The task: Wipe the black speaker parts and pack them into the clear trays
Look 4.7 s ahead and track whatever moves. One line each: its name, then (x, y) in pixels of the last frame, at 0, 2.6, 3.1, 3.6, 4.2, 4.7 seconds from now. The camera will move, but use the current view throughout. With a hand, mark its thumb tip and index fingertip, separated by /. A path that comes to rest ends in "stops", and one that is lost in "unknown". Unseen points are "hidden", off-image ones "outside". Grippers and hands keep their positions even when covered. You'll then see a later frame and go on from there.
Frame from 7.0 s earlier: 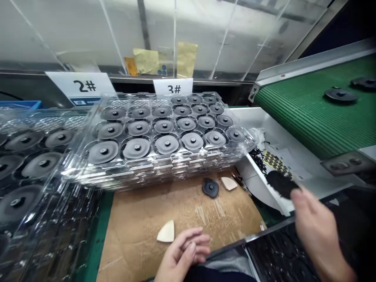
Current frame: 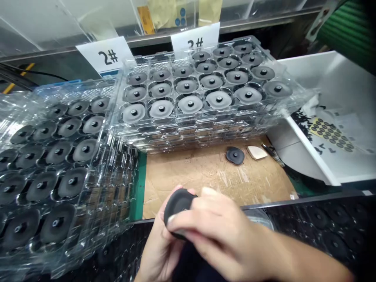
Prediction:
black speaker part: (179, 211) hidden (209, 207) (204, 214) (197, 222) (198, 204)
white triangular sponge: (173, 223) hidden (224, 213) (208, 198) (201, 190) (199, 181)
right hand: (190, 225)/(172, 220) (200, 195)/(195, 187) (243, 225)/(225, 222) (210, 206)/(196, 219) (202, 187)/(196, 186) (215, 196)/(207, 187)

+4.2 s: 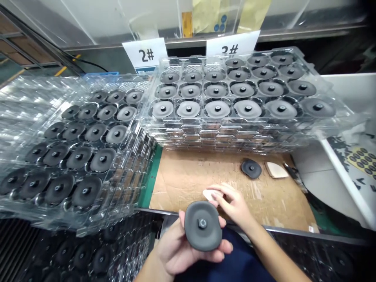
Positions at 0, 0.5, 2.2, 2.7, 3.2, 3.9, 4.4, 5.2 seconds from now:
black speaker part: (203, 226) (206, 208) (202, 66) stops
black speaker part: outside outside outside outside outside outside (234, 217) (179, 192)
white triangular sponge: (210, 196) (211, 186) hidden (210, 186) (211, 187) (211, 187) (211, 187) (205, 190)
left hand: (183, 208)/(216, 213) (212, 225)/(178, 187) (223, 45)/(216, 46) unknown
right hand: (213, 193)/(206, 190) (226, 205)/(220, 194) unknown

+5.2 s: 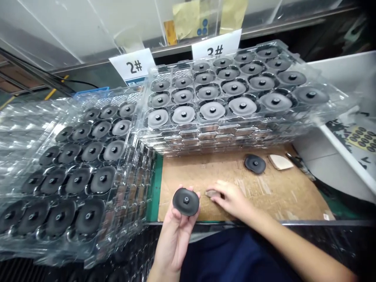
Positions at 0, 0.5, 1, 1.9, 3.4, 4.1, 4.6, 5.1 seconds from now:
black speaker part: (186, 201) (196, 211) (199, 208) (204, 203) (221, 228) hidden hidden (205, 210)
white triangular sponge: (212, 193) hidden hidden hidden hidden hidden (201, 249) (221, 191)
left hand: (175, 206)/(179, 188) (205, 207)/(201, 184) unknown
right hand: (210, 194)/(205, 192) (211, 207)/(196, 199) (226, 203)/(209, 207) (219, 202)/(212, 196) (238, 208)/(220, 211) (236, 225)/(216, 226) (223, 245)/(206, 242) (225, 192)/(216, 189)

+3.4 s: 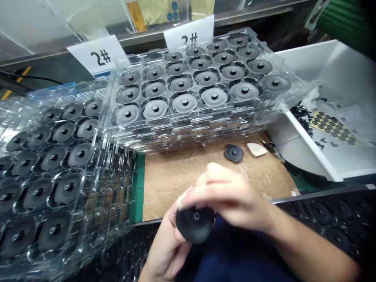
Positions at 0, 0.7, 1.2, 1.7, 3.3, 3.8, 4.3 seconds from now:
black speaker part: (195, 221) hidden hidden (182, 205) (187, 213) (190, 214) hidden
white triangular sponge: hidden hidden (169, 251) (197, 185) (173, 188) (211, 187) (169, 222)
right hand: (202, 201)/(185, 206) (202, 218)/(183, 221) (186, 240)/(171, 240) (201, 185)/(192, 183) (195, 193)/(179, 196) (215, 191)/(204, 187) (195, 210)/(179, 213)

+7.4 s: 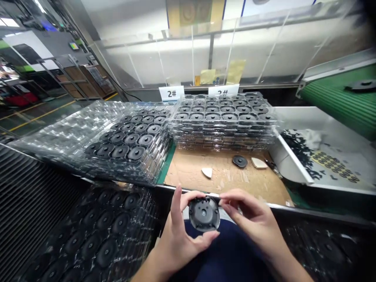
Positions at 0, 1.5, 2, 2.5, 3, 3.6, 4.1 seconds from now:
black speaker part: (204, 214) outside hidden hidden hidden hidden hidden
black speaker part: (361, 85) (361, 85) (361, 85) (361, 85) (324, 89) (200, 170) (198, 169)
left hand: (210, 231)/(176, 187) outside (182, 194)/(190, 185) (191, 165)/(192, 163) (196, 162)/(197, 162) (193, 153)/(203, 149) (188, 154)/(198, 153)

